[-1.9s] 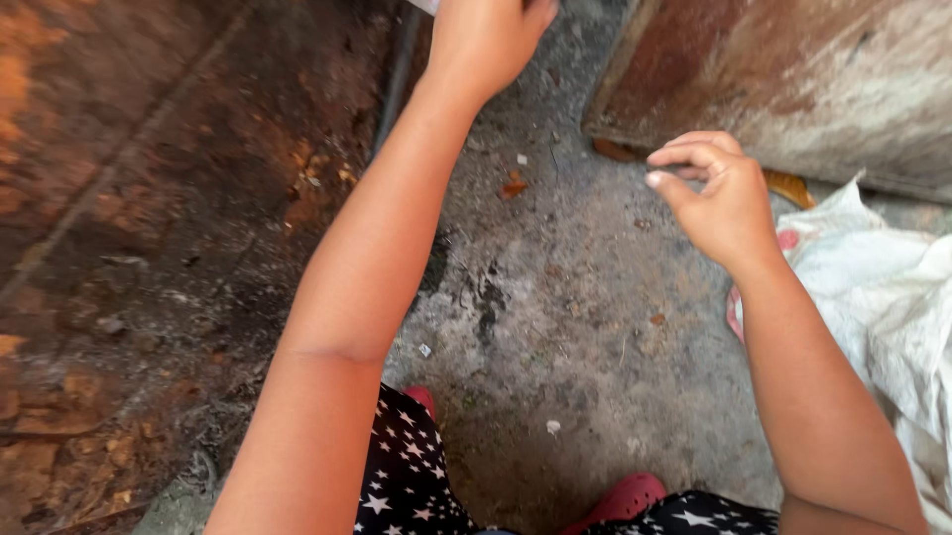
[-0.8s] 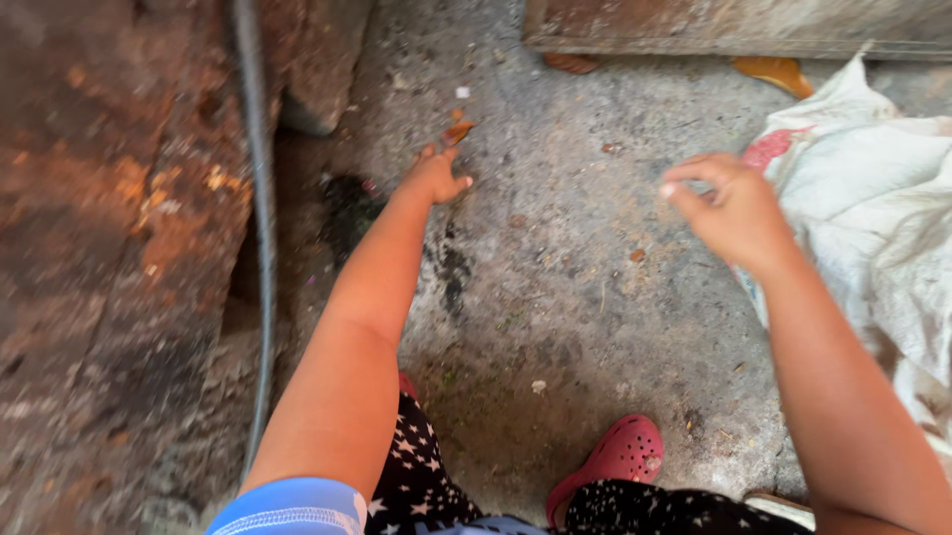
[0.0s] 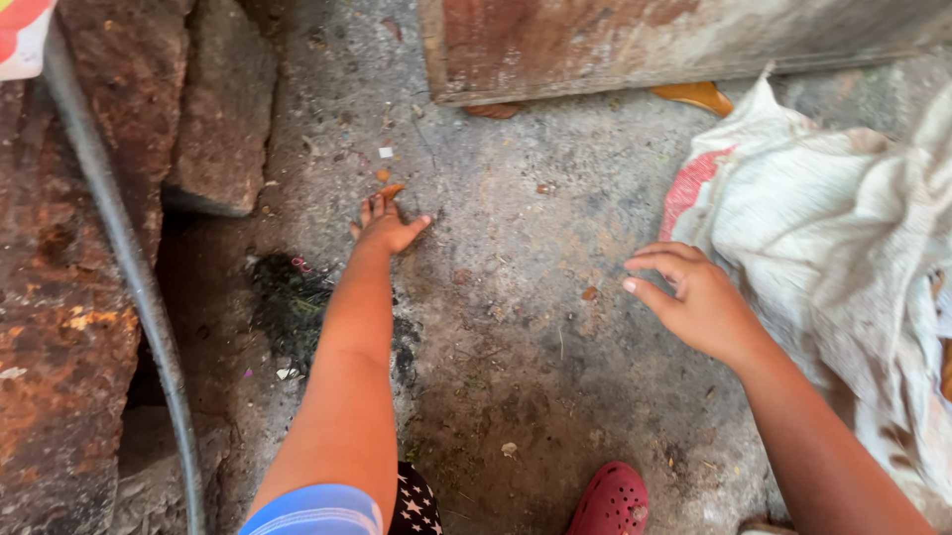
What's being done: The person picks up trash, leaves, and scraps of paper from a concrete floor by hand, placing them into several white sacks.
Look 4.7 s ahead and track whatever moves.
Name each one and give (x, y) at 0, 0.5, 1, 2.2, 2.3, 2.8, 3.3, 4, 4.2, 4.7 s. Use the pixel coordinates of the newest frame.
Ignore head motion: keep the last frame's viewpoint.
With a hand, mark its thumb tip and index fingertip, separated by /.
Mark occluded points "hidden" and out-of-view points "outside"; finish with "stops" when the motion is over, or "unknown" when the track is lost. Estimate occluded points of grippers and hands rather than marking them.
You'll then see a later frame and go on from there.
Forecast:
small orange-brown leaf: (390, 192) outside outside hidden hidden hidden hidden hidden hidden hidden
reddish-brown dry leaf: (494, 110) (494, 110) (494, 110) (481, 92) (483, 94) (505, 143) (910, 252) outside stops
left hand: (428, 216)/(389, 196) (698, 258)/(703, 172) (850, 399)/(864, 316) (466, 103)/(461, 93) (465, 100)/(462, 94) (489, 156)/(488, 143) (744, 232)/(791, 200) (686, 211)/(665, 156) (609, 114)/(568, 55) outside
right hand: (631, 286)/(629, 266) (775, 257)/(803, 206) outside (619, 270)/(615, 252) (617, 271)/(613, 253) (599, 271)/(602, 245) (800, 257)/(849, 197) (786, 230)/(804, 211) (638, 227)/(649, 209) (539, 179)/(560, 151)

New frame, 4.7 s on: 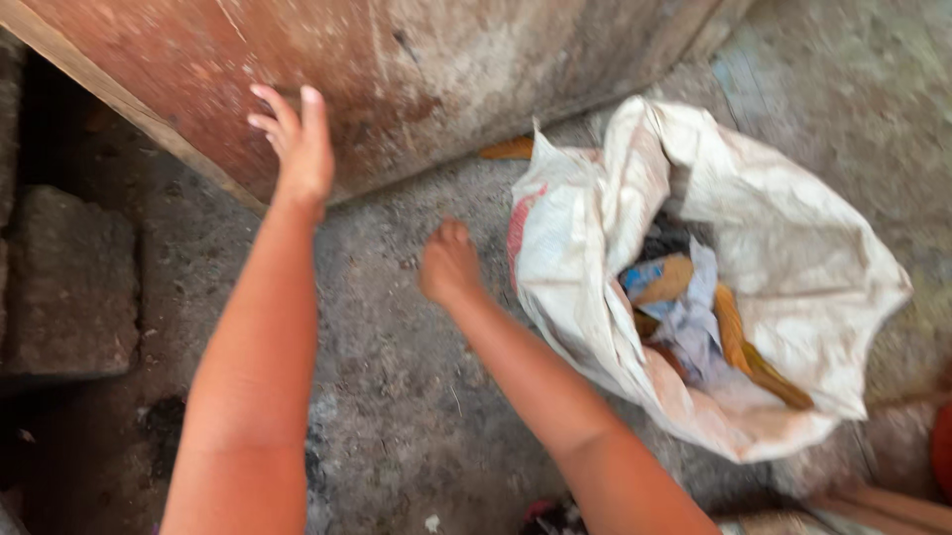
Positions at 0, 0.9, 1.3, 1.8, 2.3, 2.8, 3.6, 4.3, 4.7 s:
large yellow-orange leaf: (509, 149) (537, 136) (561, 145) (481, 187) (668, 46) (486, 453) stops
white woven trash sack: (707, 275) (707, 275) (707, 275) (707, 275) (707, 275) (696, 263) (675, 290) (662, 331) (673, 374)
left hand: (311, 92)/(250, 86) (404, 194)/(359, 138) (411, 223)/(371, 170) (424, 226)/(380, 169) (556, 212)/(512, 153) (617, 270)/(578, 240) (609, 257)/(559, 242) (600, 274)/(590, 266) (684, 242)/(659, 253)
right hand: (437, 262)/(445, 234) (505, 174)/(509, 169) (531, 173)/(537, 168) (459, 229)/(477, 215) (587, 147)/(634, 129) (836, 316)/(889, 283) (885, 280)/(889, 299) (889, 304)/(884, 331) outside

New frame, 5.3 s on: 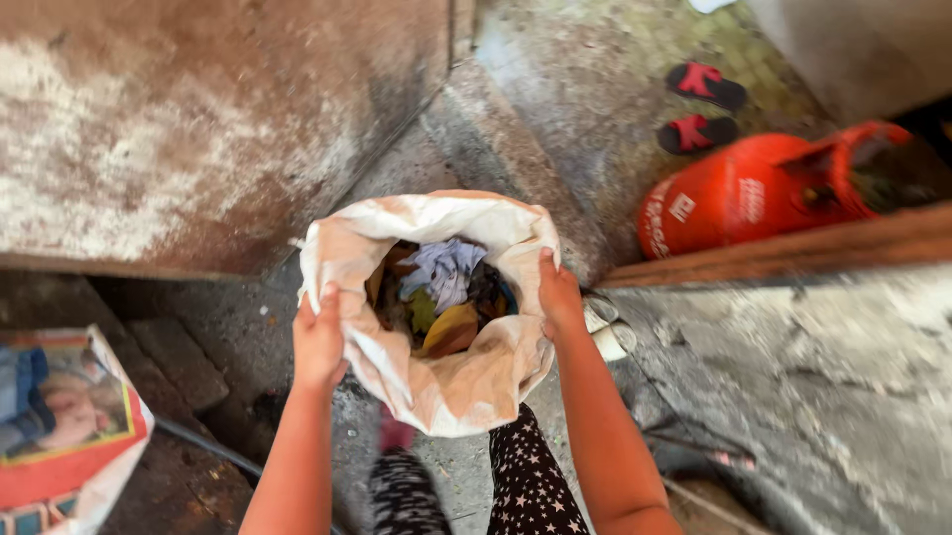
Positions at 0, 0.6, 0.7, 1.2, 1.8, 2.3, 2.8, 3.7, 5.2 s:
white woven trash sack: (431, 305) (572, 422) (589, 434) outside outside outside (683, 505) (655, 415) (702, 441)
open tin can with label: hidden hidden hidden hidden outside outside outside (752, 431) (807, 494)
left hand: (332, 288)/(341, 281) (527, 396)/(531, 371) (568, 415)/(568, 386) (683, 498)/(674, 473) (662, 519)/(648, 502) (660, 499)/(646, 485) (659, 459)/(643, 446) (627, 395)/(613, 381) (663, 443)/(639, 423)
right hand: (547, 252)/(536, 274) (777, 483)/(719, 466) (792, 520)/(731, 499) outside outside outside outside (712, 414)/(703, 409) (754, 477)/(766, 468)

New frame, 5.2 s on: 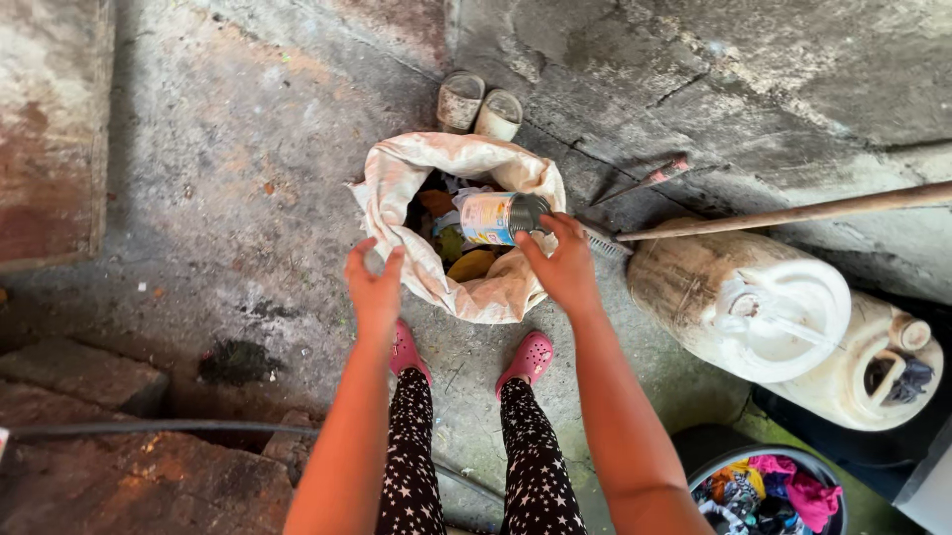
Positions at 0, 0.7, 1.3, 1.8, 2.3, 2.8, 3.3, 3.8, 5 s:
white woven trash sack: (458, 226) (517, 218) (550, 232) (519, 238) (443, 222) (429, 216) (471, 196) (511, 188) (519, 331)
open tin can with label: (498, 218) (708, 244) (772, 234) (764, 245) (798, 253) stops
left hand: (404, 253)/(376, 244) (612, 262)/(586, 226) (700, 275)/(671, 237) (598, 288)/(572, 259) (434, 265)/(385, 252) (403, 269)/(357, 267) (425, 294)/(403, 269) (517, 285)/(481, 275) outside
right hand: (522, 239)/(545, 220) (757, 261)/(768, 261) (828, 260)/(854, 253) (833, 263)/(849, 250) (734, 252)/(755, 239) (521, 234)/(554, 204) (574, 170)/(576, 150) (611, 169)/(632, 133) outside

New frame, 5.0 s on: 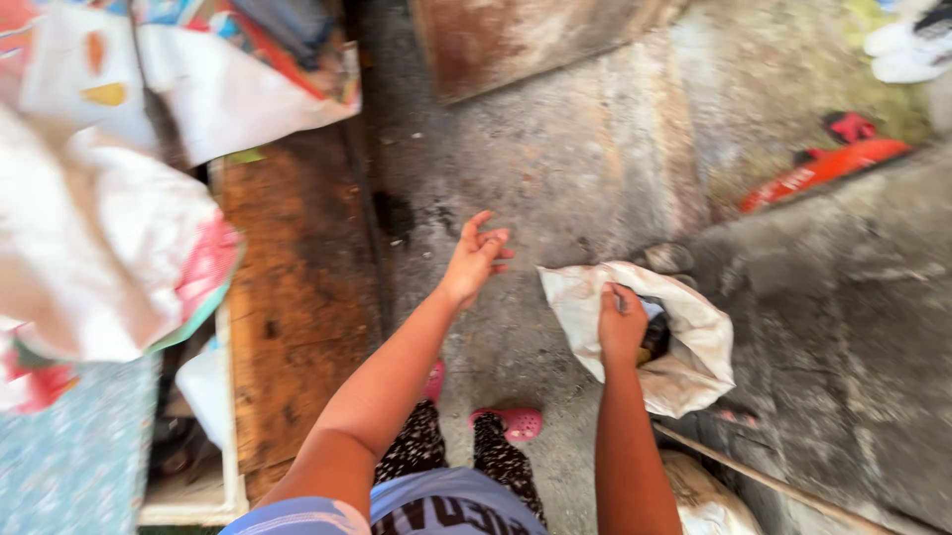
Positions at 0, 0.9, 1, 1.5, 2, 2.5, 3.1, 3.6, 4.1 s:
printed white sack with green and red trim: (104, 245) (104, 245) (104, 245) (104, 245) outside outside outside outside outside
left hand: (502, 236)/(488, 214) (211, 353)/(205, 323) (195, 382)/(189, 349) (88, 453)/(62, 423) (87, 352)/(49, 334) (70, 398)/(41, 357) outside outside (326, 505)/(330, 476)
right hand: (605, 286)/(609, 283) (370, 319)/(380, 315) (352, 343)/(363, 335) (241, 443)/(252, 432) (224, 507)/(237, 498) (98, 528)/(108, 507) outside outside outside

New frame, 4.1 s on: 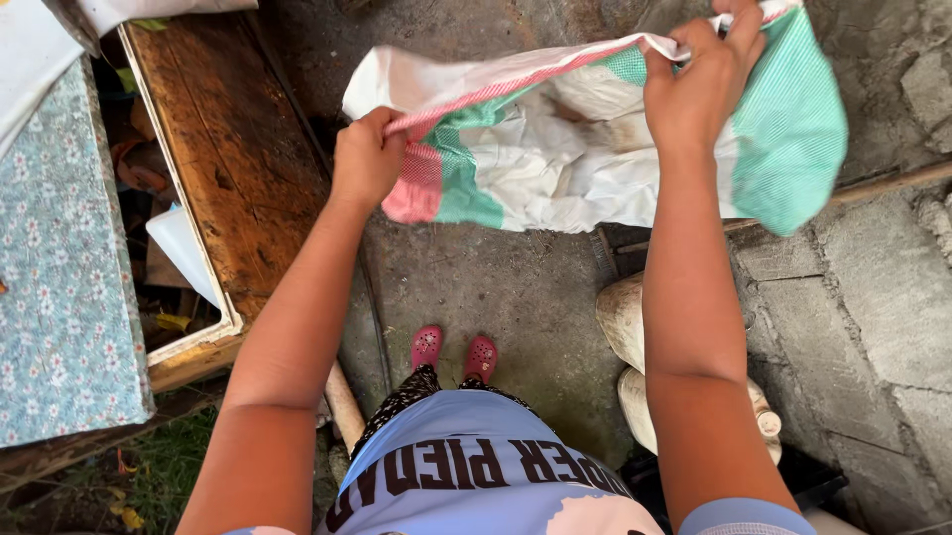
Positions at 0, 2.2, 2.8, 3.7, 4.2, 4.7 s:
open tin can with label: (736, 323) (736, 323) (736, 323) (736, 323) (745, 297) (753, 298)
printed white sack with green and red trim: (588, 134) (453, 157) (527, 168) (630, 216) (645, 222) (661, 220)
right hand: (649, 49)/(679, 36) (507, 126)/(519, 102) (644, 165)/(651, 161) (719, 268)/(719, 262) (768, 288)/(768, 294) (755, 291)/(772, 299)

